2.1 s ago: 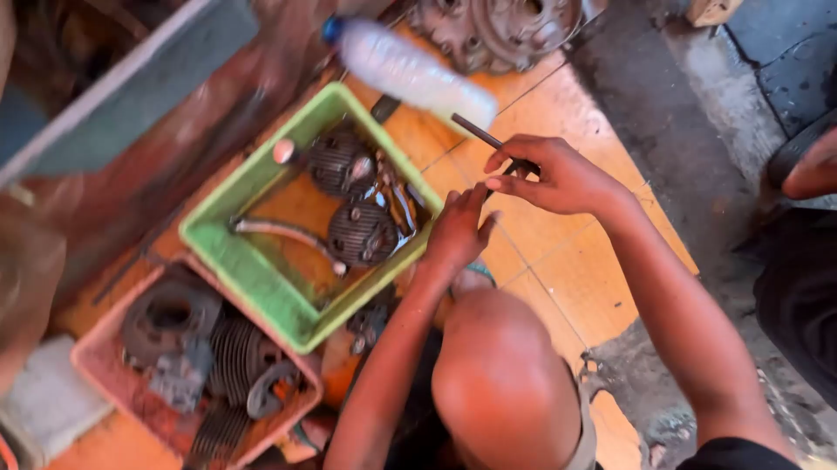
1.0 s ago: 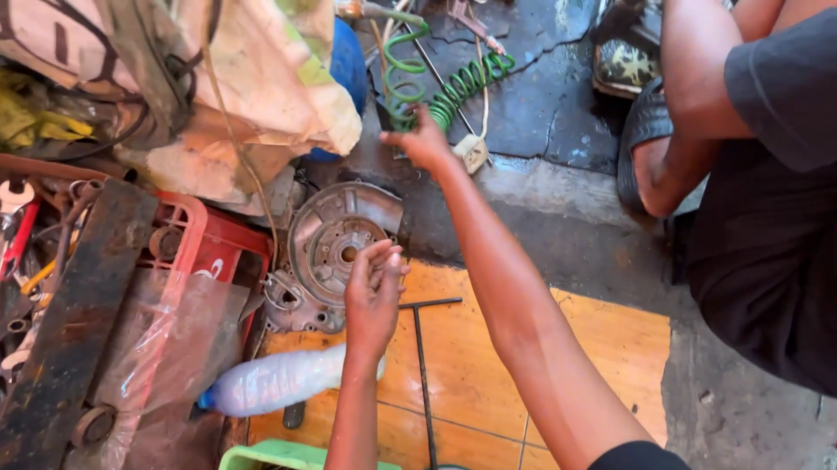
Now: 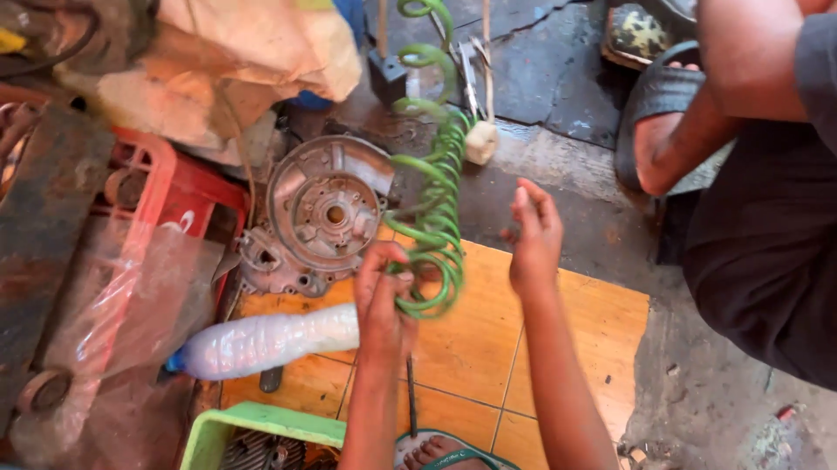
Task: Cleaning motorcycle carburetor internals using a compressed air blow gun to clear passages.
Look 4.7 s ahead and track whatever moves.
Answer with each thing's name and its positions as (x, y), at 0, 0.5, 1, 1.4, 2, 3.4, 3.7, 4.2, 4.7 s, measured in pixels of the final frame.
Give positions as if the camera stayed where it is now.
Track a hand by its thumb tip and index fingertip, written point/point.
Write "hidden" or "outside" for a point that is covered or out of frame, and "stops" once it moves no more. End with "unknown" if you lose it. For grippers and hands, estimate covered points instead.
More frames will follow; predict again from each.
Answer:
green coiled air hose: (435, 215) (431, 297) (420, 390) outside outside hidden hidden hidden hidden
metal air blow gun: (468, 72) (448, 202) (425, 357) (207, 419) outside outside outside outside outside
left hand: (408, 275)/(401, 264) (327, 292)/(347, 267) (404, 432)/(437, 387) outside outside outside outside unknown
right hand: (523, 194)/(520, 184) (476, 234)/(481, 238) outside outside unknown

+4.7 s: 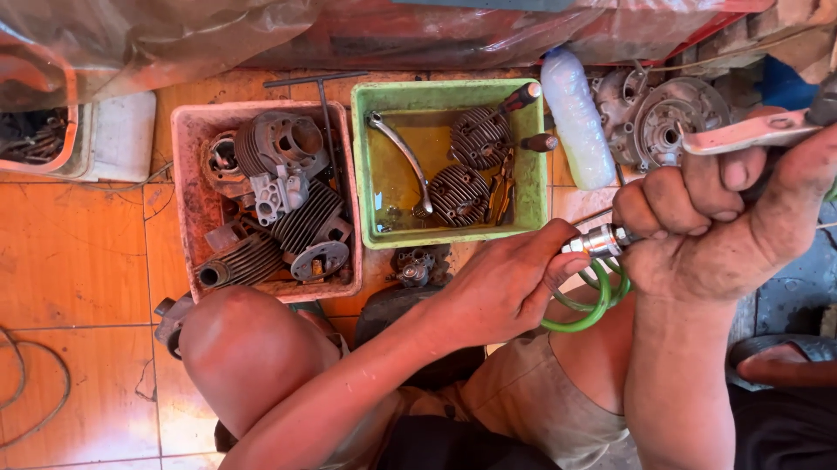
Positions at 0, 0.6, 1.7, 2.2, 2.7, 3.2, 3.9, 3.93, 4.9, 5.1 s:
green coiled air hose: (588, 298) (583, 298) (676, 231) (652, 240) (649, 256) (641, 260) (643, 271) (646, 271) (617, 205) (599, 188)
metal air blow gun: (772, 150) (730, 170) (401, 215) (400, 232) (404, 231) (396, 229) (363, 210) (358, 209) (321, 171) (299, 181)
left hand: (578, 266)/(556, 263) (575, 263)/(600, 246) (462, 193)/(469, 205) (490, 218)/(443, 251) (492, 224)/(450, 257) (483, 226)/(438, 253) (441, 264)/(404, 263) (435, 262)/(400, 262) (272, 168)/(381, 178) (315, 162)/(381, 172)
right hand: (833, 156)/(734, 183) (782, 192)/(682, 223) (476, 263)/(482, 219) (451, 265)/(446, 272) (454, 267)/(464, 254) (449, 268)/(461, 286) (438, 342)/(451, 340) (441, 341)/(450, 340) (472, 244)/(463, 225) (472, 233)/(462, 221)

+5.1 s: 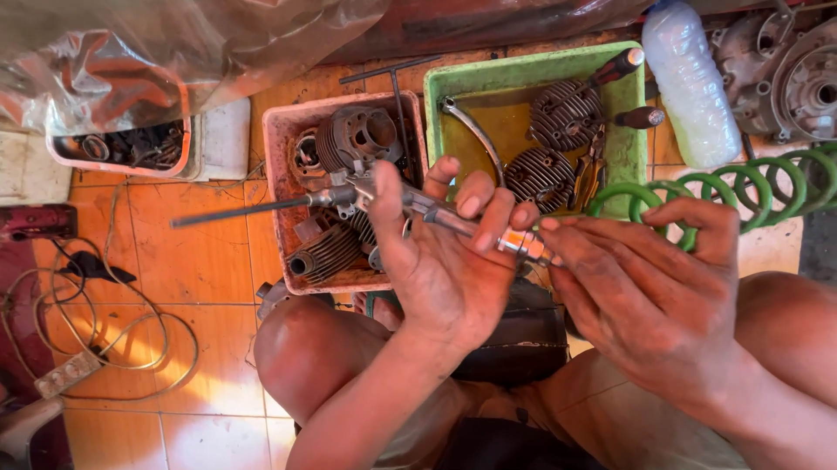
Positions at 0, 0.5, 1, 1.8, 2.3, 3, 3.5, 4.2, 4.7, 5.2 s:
green coiled air hose: (732, 196) (715, 192) (722, 196) (731, 193) (717, 217) (723, 270) (773, 306) (754, 305) (717, 280) (557, 333)
metal air blow gun: (369, 193) (374, 197) (381, 210) (404, 205) (399, 180) (374, 181) (318, 207) (313, 226) (364, 250) (368, 256)
left hand: (384, 172)/(453, 179) (403, 206)/(457, 184) (413, 245)/(463, 197) (424, 242)/(457, 190) (451, 176)/(450, 199) (334, 145)/(402, 177) (331, 176)/(383, 225) (331, 204)/(376, 265) (397, 214)/(424, 272) (397, 251)/(427, 310)
right hand: (556, 245)/(545, 231) (553, 280)/(574, 260) (539, 291)/(568, 271) (544, 265)/(591, 248) (506, 253)/(527, 223) (465, 251)/(469, 216) (491, 253)/(497, 220) (495, 250)/(525, 252) (507, 256)/(525, 261) (535, 276)/(542, 286)

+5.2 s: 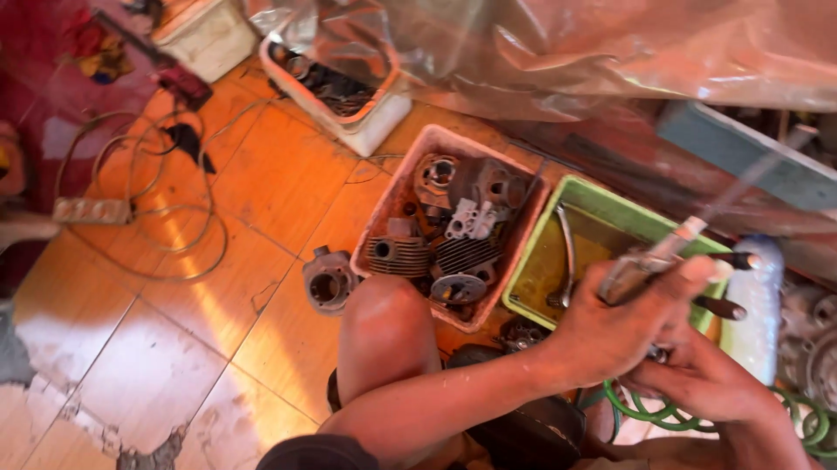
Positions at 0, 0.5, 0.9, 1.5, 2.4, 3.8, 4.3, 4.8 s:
green coiled air hose: (680, 415) (772, 409) (784, 439) (784, 451) outside (489, 316) (686, 372) (746, 374)
metal air blow gun: (641, 268) (495, 192) (478, 182) (480, 188) (589, 214) (606, 245) (608, 245) (577, 232)
left hand: (702, 275)/(651, 330) (533, 169)/(525, 220) (502, 163)/(487, 220) (502, 178)/(485, 233) (631, 214)/(611, 259) (597, 241)/(683, 238) (648, 234)/(697, 241) (618, 220)/(624, 273)
right hand: (622, 372)/(624, 383) (580, 304)/(593, 266) (573, 315)/(598, 288) (574, 317)/(589, 286) (611, 360)/(658, 335) (209, 296)/(282, 302) (386, 177)/(411, 186) outside

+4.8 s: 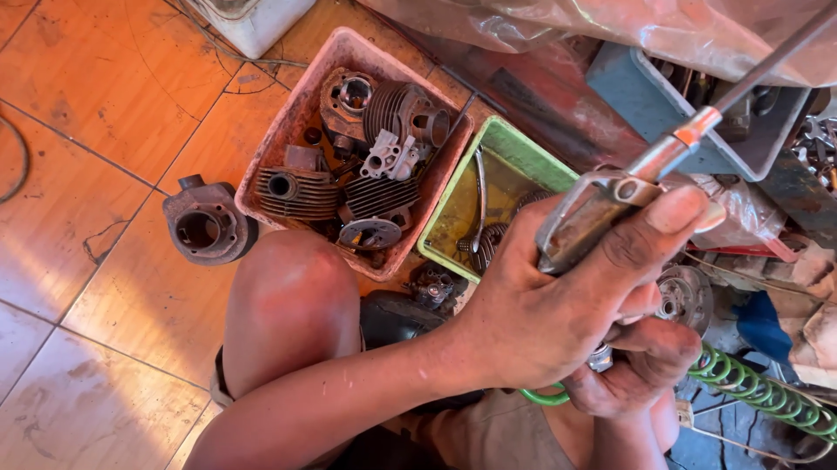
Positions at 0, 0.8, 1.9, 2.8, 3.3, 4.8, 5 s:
green coiled air hose: (758, 389) (756, 411) (695, 429) (665, 373) (677, 381) (692, 400) (695, 407)
metal air blow gun: (602, 211) (638, 262) (546, 369) (505, 329) (503, 323) (543, 324) (547, 329)
grey metal carburetor: (435, 286) (435, 286) (439, 292) (437, 292) (429, 297) (466, 200) (481, 205)
left hand: (684, 204)/(659, 273) (686, 312)/(644, 248) (429, 304)/(430, 268) (438, 315)/(429, 281) (459, 311)/(428, 281) (450, 171)/(468, 197) (464, 176)/(486, 195)
right hand: outside (648, 281)/(679, 250) (531, 376)/(533, 367) (514, 351)/(504, 315) (512, 345)/(504, 307) (522, 326)/(534, 322) (524, 331)/(539, 322)

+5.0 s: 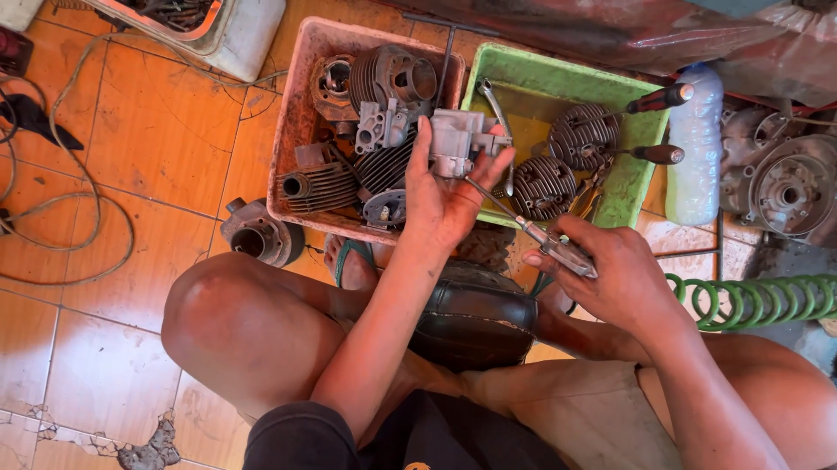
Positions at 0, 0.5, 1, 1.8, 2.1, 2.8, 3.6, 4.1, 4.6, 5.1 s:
green coiled air hose: (758, 300) (771, 323) (774, 316) (766, 311) (763, 306) (763, 306) (778, 308) (779, 308) (793, 305) (803, 309)
metal air blow gun: (560, 251) (576, 273) (584, 273) (575, 268) (572, 264) (577, 267) (606, 260) (603, 259) (634, 275) (644, 267)
grey metal carburetor: (460, 141) (478, 149) (482, 150) (477, 145) (478, 148) (478, 149) (472, 147) (469, 146) (486, 128) (487, 128)
left hand: (424, 116)/(461, 128) (438, 129)/(485, 128) (442, 127)/(491, 132) (433, 127)/(490, 130) (436, 128)/(484, 131) (438, 129)/(485, 132) (431, 128)/(475, 130) (427, 126)/(476, 131) (454, 122)/(493, 110) (469, 128)/(457, 105)
right hand: (532, 259)/(551, 246) (543, 285)/(571, 275) (548, 283)/(574, 277) (540, 282)/(566, 275) (539, 276)/(563, 268) (542, 279)/(563, 267) (569, 268)/(590, 264) (565, 269)/(593, 267) (589, 287)/(608, 271) (611, 275)/(618, 258)

